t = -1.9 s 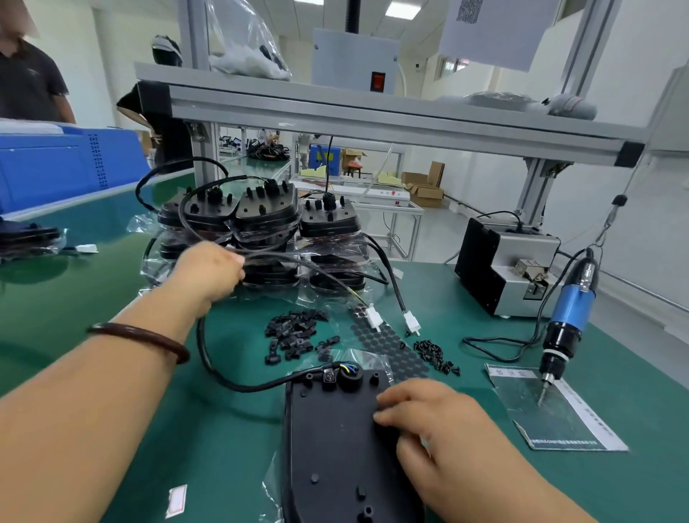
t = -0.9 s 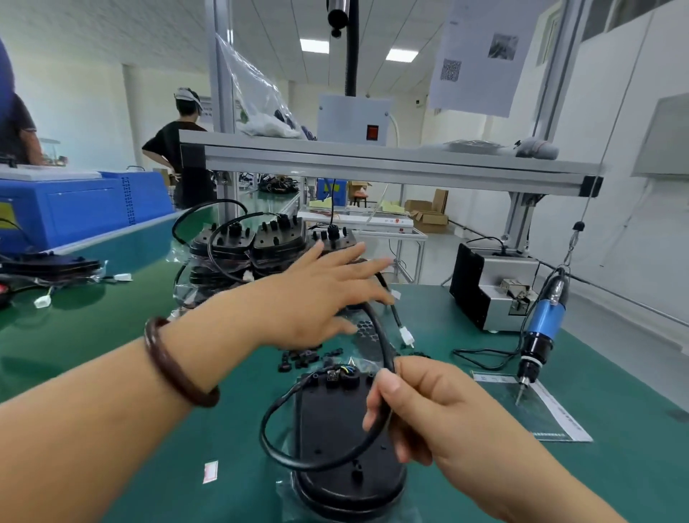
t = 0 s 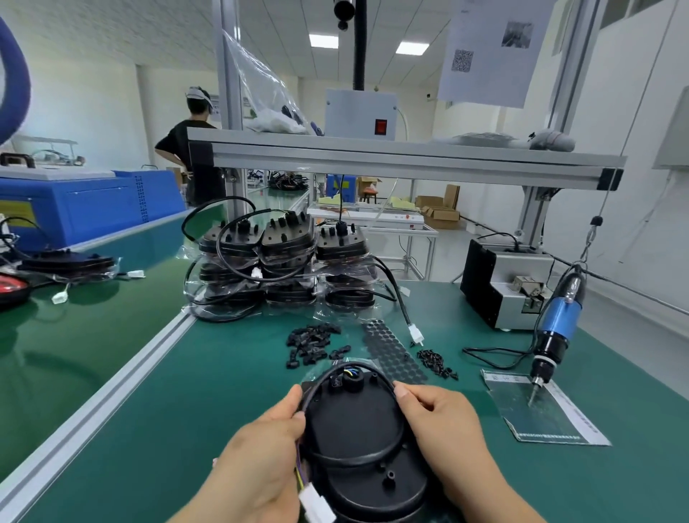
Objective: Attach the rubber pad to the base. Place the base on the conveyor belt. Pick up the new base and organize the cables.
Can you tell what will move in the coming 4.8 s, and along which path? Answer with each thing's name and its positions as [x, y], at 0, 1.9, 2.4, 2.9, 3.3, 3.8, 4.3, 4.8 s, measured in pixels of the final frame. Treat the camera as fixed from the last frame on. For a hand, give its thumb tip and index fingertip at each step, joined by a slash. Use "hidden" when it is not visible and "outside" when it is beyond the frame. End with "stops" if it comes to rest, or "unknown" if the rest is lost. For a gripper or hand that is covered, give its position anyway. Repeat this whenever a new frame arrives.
black plastic base with cable: [358, 444] outside outside outside stops
right hand: [393, 386]/[387, 390] outside outside [144, 288]/[139, 295] [284, 270]/[290, 287] [354, 255]/[349, 268] [345, 229]/[340, 233] [305, 228]/[304, 234]

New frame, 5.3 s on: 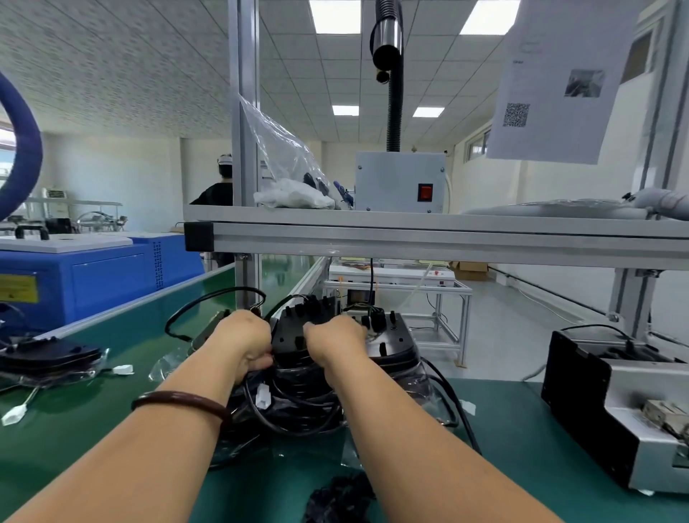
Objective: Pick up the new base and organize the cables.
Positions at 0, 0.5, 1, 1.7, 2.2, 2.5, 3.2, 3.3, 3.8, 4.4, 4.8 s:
black plastic base with cable: [299, 329] [300, 316] [301, 294] [277, 337] outside outside outside outside outside outside outside
left hand: [257, 336]/[271, 336] [267, 314]/[273, 318] [285, 296]/[297, 301] [255, 346]/[272, 356] outside outside outside outside outside [357, 416]/[338, 430] [229, 346]/[244, 377]
right hand: [310, 321]/[335, 329] [320, 321]/[330, 320] [366, 336]/[370, 369] [371, 373]/[352, 382] outside outside outside outside outside [486, 385]/[464, 395] [530, 405]/[532, 423]

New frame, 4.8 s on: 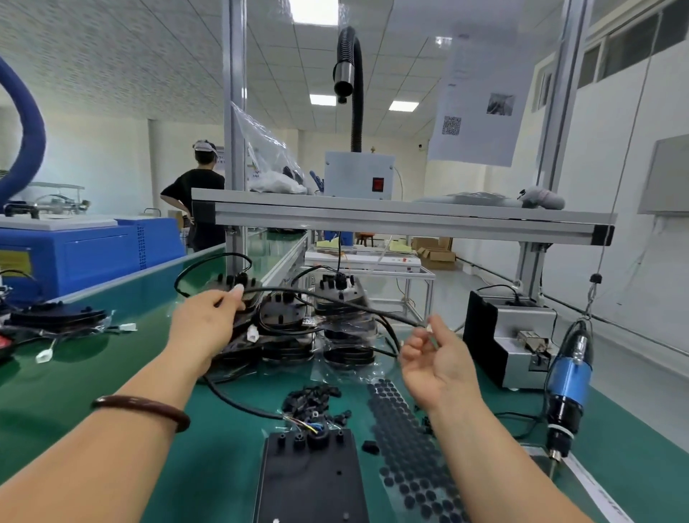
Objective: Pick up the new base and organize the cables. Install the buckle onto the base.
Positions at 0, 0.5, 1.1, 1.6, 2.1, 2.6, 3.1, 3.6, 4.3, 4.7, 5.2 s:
black plastic base with cable: [311, 482] [312, 479] [313, 475] [316, 486] [306, 505] [306, 515] [311, 507] [315, 506] [342, 498] stops
small black buckle: [370, 446] [370, 446] [370, 446] [370, 446] [370, 446] [370, 446] [370, 446] [370, 446] [366, 416] [350, 393] [343, 393]
left hand: [236, 281]/[245, 303] [358, 309]/[363, 305] [362, 276]/[357, 281] [277, 305]/[263, 332] [311, 409]/[321, 407] [326, 411]/[306, 428] [325, 419]/[320, 403] [311, 427]/[319, 419] [338, 430]/[341, 422] [347, 391]/[353, 386] [332, 397]/[345, 389]
right hand: [423, 315]/[421, 323] [387, 306]/[377, 310] [425, 285]/[418, 288] [448, 329]/[443, 330] [390, 381]/[384, 376] [318, 436]/[317, 427] [372, 393]/[365, 379] [380, 418]/[373, 418] [365, 418]/[368, 420] [346, 400]/[348, 399] [343, 403]/[346, 382]

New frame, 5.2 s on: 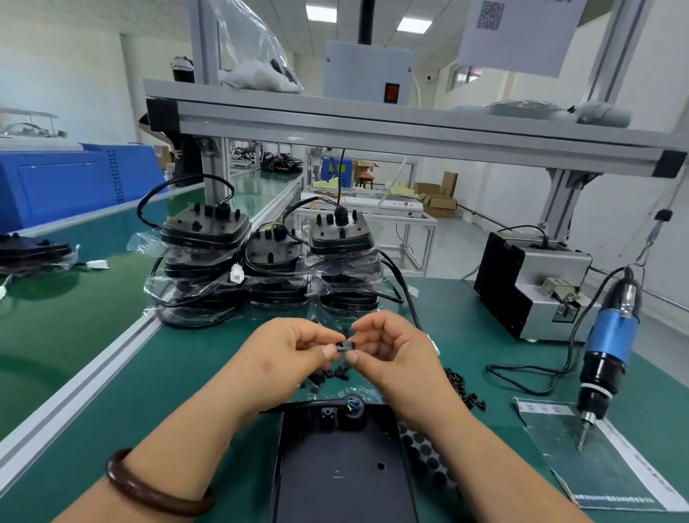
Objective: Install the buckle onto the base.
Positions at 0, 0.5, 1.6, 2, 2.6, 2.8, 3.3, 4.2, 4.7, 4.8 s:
black plastic base with cable: [342, 467] [342, 467] [344, 493] [344, 494] [344, 493] [345, 494] [344, 498] stops
small black buckle: [344, 346] [344, 340] [329, 389] [330, 391] [326, 396] [324, 399] [332, 402] [331, 415] stops
left hand: [331, 350]/[347, 341] [340, 342]/[346, 336] [328, 407]/[328, 403] [324, 401]/[328, 398] [325, 392]/[323, 394] [323, 389]/[321, 386] [325, 390]/[332, 382] [334, 398]/[340, 403] stops
right hand: [344, 357]/[349, 333] [343, 347]/[344, 334] [324, 375]/[331, 382] [331, 376]/[342, 385] [328, 384]/[337, 391] [323, 388]/[330, 393] [328, 394]/[328, 389] [412, 333]/[412, 344] [445, 360]/[437, 364] [439, 362]/[437, 370]

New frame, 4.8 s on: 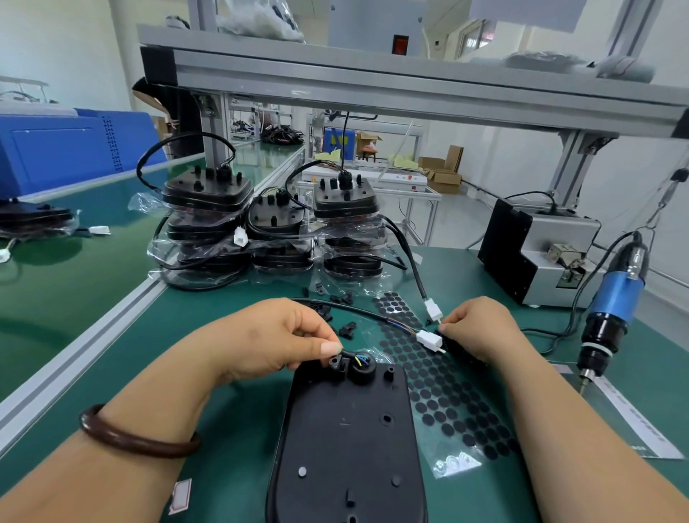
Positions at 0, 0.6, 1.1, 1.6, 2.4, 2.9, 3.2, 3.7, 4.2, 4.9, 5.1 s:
black plastic base with cable: [347, 443] [348, 444] [352, 446] [354, 446] [348, 446] [350, 449] [354, 452] [374, 445] [385, 442] stops
left hand: [341, 349]/[341, 358] [340, 348]/[349, 351] [339, 345]/[337, 330] [336, 345]/[337, 327] [341, 337]/[343, 323] [331, 360]/[356, 333] [341, 351]/[353, 331] [347, 335]/[353, 320] [345, 392]/[357, 341] [347, 382]/[351, 351] [357, 369]/[359, 349]
right hand: [442, 324]/[439, 332] [451, 300]/[449, 312] [338, 339]/[339, 343] [332, 359]/[339, 362] [336, 353]/[336, 345] [334, 354]/[334, 345] [337, 355]/[337, 342] [341, 355]/[342, 345] [343, 356]/[347, 359] [361, 367]/[356, 364] [354, 362]/[353, 358]

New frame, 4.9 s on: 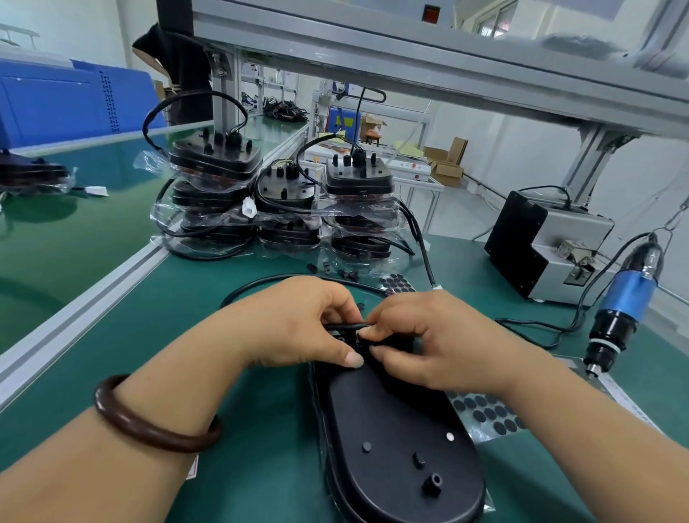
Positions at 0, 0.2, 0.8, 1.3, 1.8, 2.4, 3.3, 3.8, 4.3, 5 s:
left hand: [361, 361]/[365, 330] [371, 349]/[372, 328] [377, 349]/[391, 325] [373, 348]/[394, 332] [363, 351]/[367, 326] [345, 326]/[363, 332] [352, 327]/[361, 331] [342, 335]/[362, 332] [376, 344]/[375, 331] [373, 344]/[365, 327]
right hand: [375, 347]/[370, 343] [368, 342]/[366, 337] [378, 338]/[365, 332] [382, 344]/[363, 334] [376, 347]/[372, 348] [373, 351]/[368, 347] [370, 329]/[370, 332] [375, 345]/[364, 342] [385, 346]/[365, 340] outside

